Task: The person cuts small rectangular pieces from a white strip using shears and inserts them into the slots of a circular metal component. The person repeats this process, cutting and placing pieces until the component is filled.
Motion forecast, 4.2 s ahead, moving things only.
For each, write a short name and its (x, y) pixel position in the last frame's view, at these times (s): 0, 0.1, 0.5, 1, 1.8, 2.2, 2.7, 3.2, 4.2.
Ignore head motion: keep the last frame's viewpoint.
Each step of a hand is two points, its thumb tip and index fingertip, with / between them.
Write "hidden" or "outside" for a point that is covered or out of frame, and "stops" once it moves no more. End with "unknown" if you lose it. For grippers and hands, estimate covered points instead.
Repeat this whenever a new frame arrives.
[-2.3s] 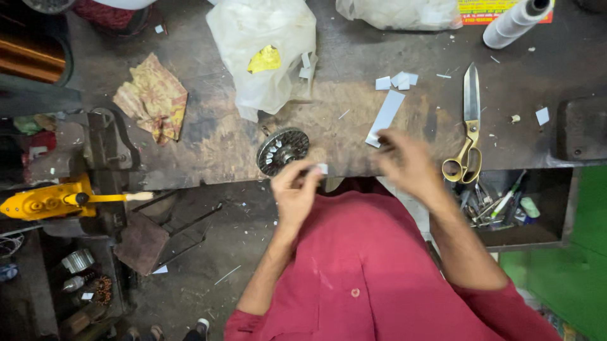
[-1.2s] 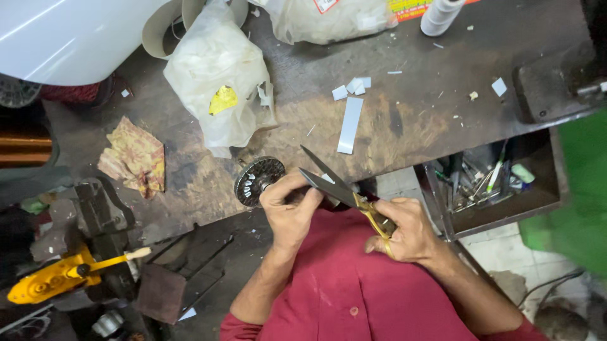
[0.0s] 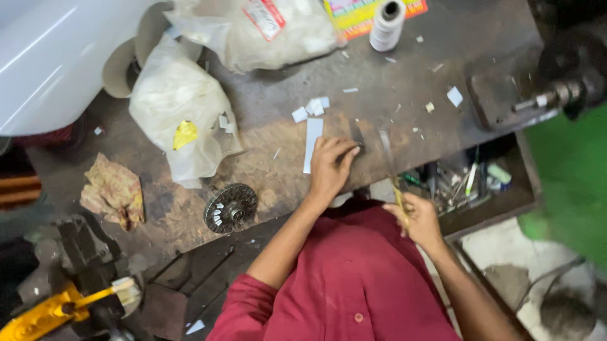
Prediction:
brass-handled shears: (395, 185) (406, 175) (398, 175) (365, 192) (364, 192) (362, 194) (371, 181) (395, 168) (368, 188)
small white rectangular piece: (300, 115) (300, 115) (300, 117) (316, 157) (318, 182) (318, 184) (337, 157) (349, 133) (349, 133)
small white rectangular piece: hidden hidden hidden (298, 107) (298, 107) (298, 107) (298, 107) (292, 108) (335, 171)
left hand: (351, 152)/(351, 144) (333, 134)/(335, 126) (305, 121)/(299, 115) (323, 159)/(321, 148) (325, 177)/(322, 170) (324, 179)/(322, 174) (339, 156)/(338, 150) (296, 107)/(291, 103) (331, 174)/(330, 169)
right hand: (386, 210)/(391, 210) (397, 202)/(402, 205) (389, 201)/(394, 203) (363, 234)/(379, 219) (355, 241)/(373, 218) (353, 232)/(370, 219) (365, 207)/(374, 202) (385, 197)/(394, 201) (357, 229)/(375, 213)

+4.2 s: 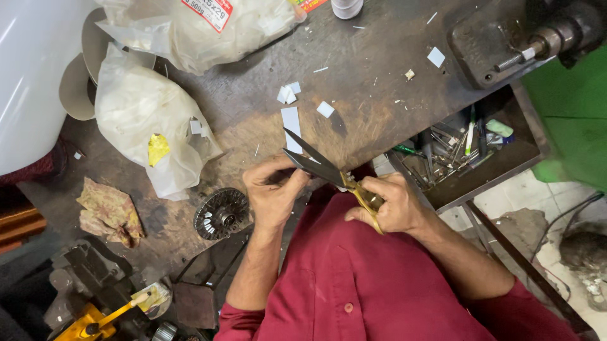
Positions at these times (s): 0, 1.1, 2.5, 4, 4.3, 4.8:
brass-handled shears: (347, 181) (385, 143) (352, 169) (340, 106) stops
round slotted metal stator: (221, 214) (221, 214) (221, 214) (213, 223) (201, 226) (198, 224)
small white rectangular piece: (313, 161) (336, 113) stops
small white rectangular piece: (285, 95) (271, 94) (318, 146) (269, 191) (201, 233) (216, 216)
left hand: (307, 167)/(305, 161) (280, 88)/(275, 88) (313, 152)/(309, 145) (198, 226)/(201, 218) (192, 241)/(190, 231) (187, 235)/(178, 220)
right hand: (346, 220)/(364, 200) (379, 170)/(385, 173) (349, 206)/(363, 189) (277, 195)/(275, 186) (220, 231)/(215, 225) (224, 214)/(224, 214)

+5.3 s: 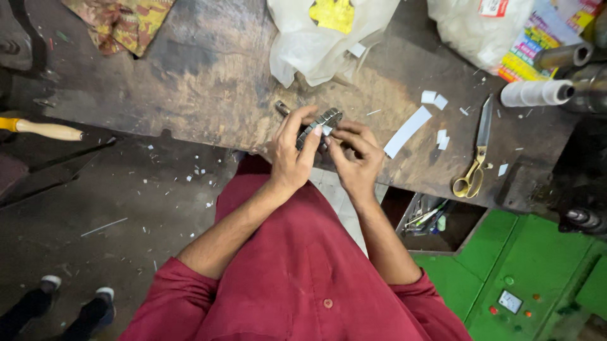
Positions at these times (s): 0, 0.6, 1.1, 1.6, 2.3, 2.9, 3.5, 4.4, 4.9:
round slotted metal stator: (320, 130) (315, 136) (316, 141) (324, 143) (322, 134) (327, 133) (323, 138) (321, 143) (327, 139)
small white rectangular piece: (441, 136) (441, 136) (441, 136) (441, 136) (441, 136) (441, 136) (444, 138) (452, 140) (329, 132)
small white rectangular piece: (444, 143) (440, 146) (436, 142) (321, 125) (323, 122) hidden hidden hidden hidden
left hand: (316, 128)/(313, 107) (314, 133)/(303, 109) (322, 134)/(311, 110) (312, 138)/(323, 128) (316, 132)/(316, 101) (313, 130)/(304, 99) (321, 129)/(312, 103) (323, 128)/(319, 114) (315, 143)/(324, 135)
right hand: (327, 137)/(331, 131) (446, 152)/(458, 144) (448, 156)/(454, 152) (327, 144)/(331, 135) (329, 130)/(334, 131) (325, 132)/(338, 114) (443, 147)/(452, 139) (454, 149)/(462, 143) (332, 140)/(335, 140)

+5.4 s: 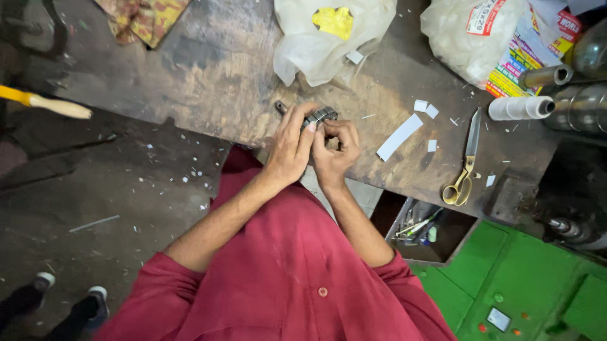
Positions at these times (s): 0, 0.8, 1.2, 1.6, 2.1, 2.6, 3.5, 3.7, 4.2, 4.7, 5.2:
brass-handled shears: (469, 163) (469, 163) (469, 163) (469, 163) (469, 163) (469, 163) (469, 163) (469, 163) (469, 163) (464, 186) (395, 230)
round slotted metal stator: (320, 124) (313, 133) (316, 126) (305, 117) (319, 131) (317, 124) (311, 128) (305, 127) (325, 120) stops
small white rectangular piece: (432, 146) (432, 146) (407, 191) (366, 153) (320, 126) (311, 126) hidden hidden hidden hidden hidden
small white rectangular piece: (432, 111) (432, 111) (432, 111) (432, 111) (432, 111) (432, 111) (428, 128) (402, 173) (369, 205) (389, 166) (407, 175)
left hand: (310, 125)/(314, 106) (322, 131)/(311, 107) (331, 123)/(325, 100) (309, 109)/(307, 96) (313, 126)/(326, 120) (315, 120)/(319, 101) (322, 113)/(325, 104) (317, 115)/(323, 105) (387, 222)/(392, 203) (401, 176)/(401, 170) (411, 179)/(414, 172)
right hand: (322, 127)/(327, 130) (493, 154)/(511, 129) (396, 211)/(410, 193) (378, 165)/(384, 157) (328, 133)/(330, 133) (322, 128)/(327, 126) (416, 152)/(433, 136) (381, 202)/(406, 181) (379, 208)/(385, 196) (446, 215)/(461, 205) (379, 250)/(384, 249)

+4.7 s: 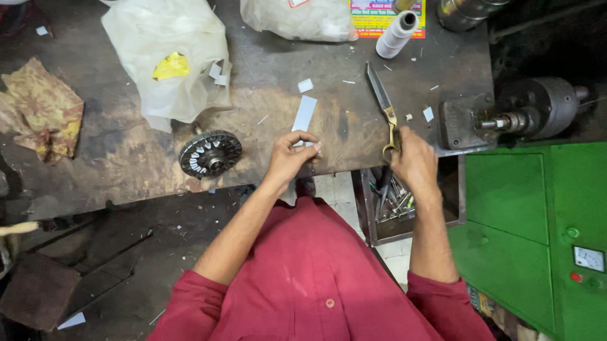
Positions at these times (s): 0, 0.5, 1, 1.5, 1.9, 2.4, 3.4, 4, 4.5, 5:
brass-handled shears: (390, 117) (351, 194) (350, 179) (348, 184) (348, 178) (378, 168) (359, 174) (359, 173) (352, 175) (349, 174)
small white rectangular piece: (309, 144) (326, 142) (325, 149) (322, 151) (331, 143) (334, 123) stops
small white rectangular piece: (305, 85) (305, 85) (305, 85) (305, 85) (305, 85) (310, 76) (323, 102) (329, 146) (322, 150) (322, 147)
left hand: (317, 147)/(317, 142) (323, 145)/(324, 137) (326, 150)/(326, 143) (323, 152)/(323, 147) (335, 145)/(335, 138) (315, 82)/(306, 74) (329, 103)/(328, 93) (331, 146)/(330, 139) stops
right hand: (394, 152)/(399, 134) (348, 221)/(355, 217) (337, 214)/(354, 203) (334, 212)/(350, 207) (340, 200)/(347, 204) (363, 187)/(367, 195) (352, 205)/(357, 202) (344, 207)/(358, 197) (338, 206)/(357, 203) (338, 201)/(352, 201)

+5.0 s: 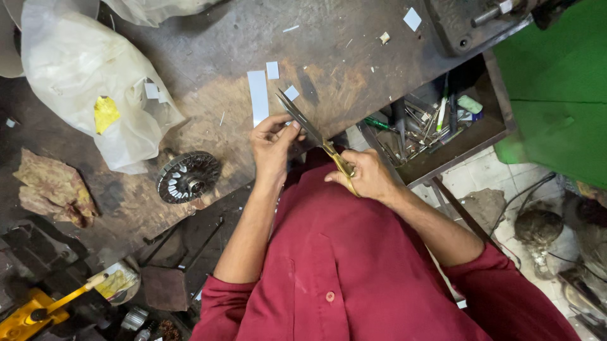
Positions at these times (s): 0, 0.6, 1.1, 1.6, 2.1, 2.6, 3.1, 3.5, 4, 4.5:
brass-handled shears: (328, 148) (352, 126) (327, 152) (319, 157) (320, 156) (323, 154) (342, 52) (333, 59) stops
round slotted metal stator: (189, 177) (189, 177) (189, 177) (189, 177) (189, 177) (189, 177) (189, 177) (178, 187) (197, 185) (188, 181)
small white rectangular piece: (293, 124) (294, 111) stops
small white rectangular piece: (272, 70) (272, 60) (282, 122) (279, 136) (282, 133) (287, 127) (277, 100) (272, 110) (200, 178) (172, 185)
left hand: (296, 125)/(293, 118) (280, 62)/(274, 50) (285, 123)/(280, 114) (279, 135)/(274, 127) (282, 133)/(278, 124) (288, 125)/(285, 119) (253, 132)/(246, 116) (150, 192)/(128, 181) (167, 198)/(161, 186) (154, 201)/(152, 185)
right hand: (328, 180)/(346, 173) (347, 156)/(356, 160) (326, 194)/(346, 175) (320, 200)/(341, 177) (321, 192)/(340, 179) (323, 182)/(340, 175) (349, 102)/(351, 81) (278, 122)/(274, 110) (210, 184)/(204, 176) (193, 178)/(196, 177)

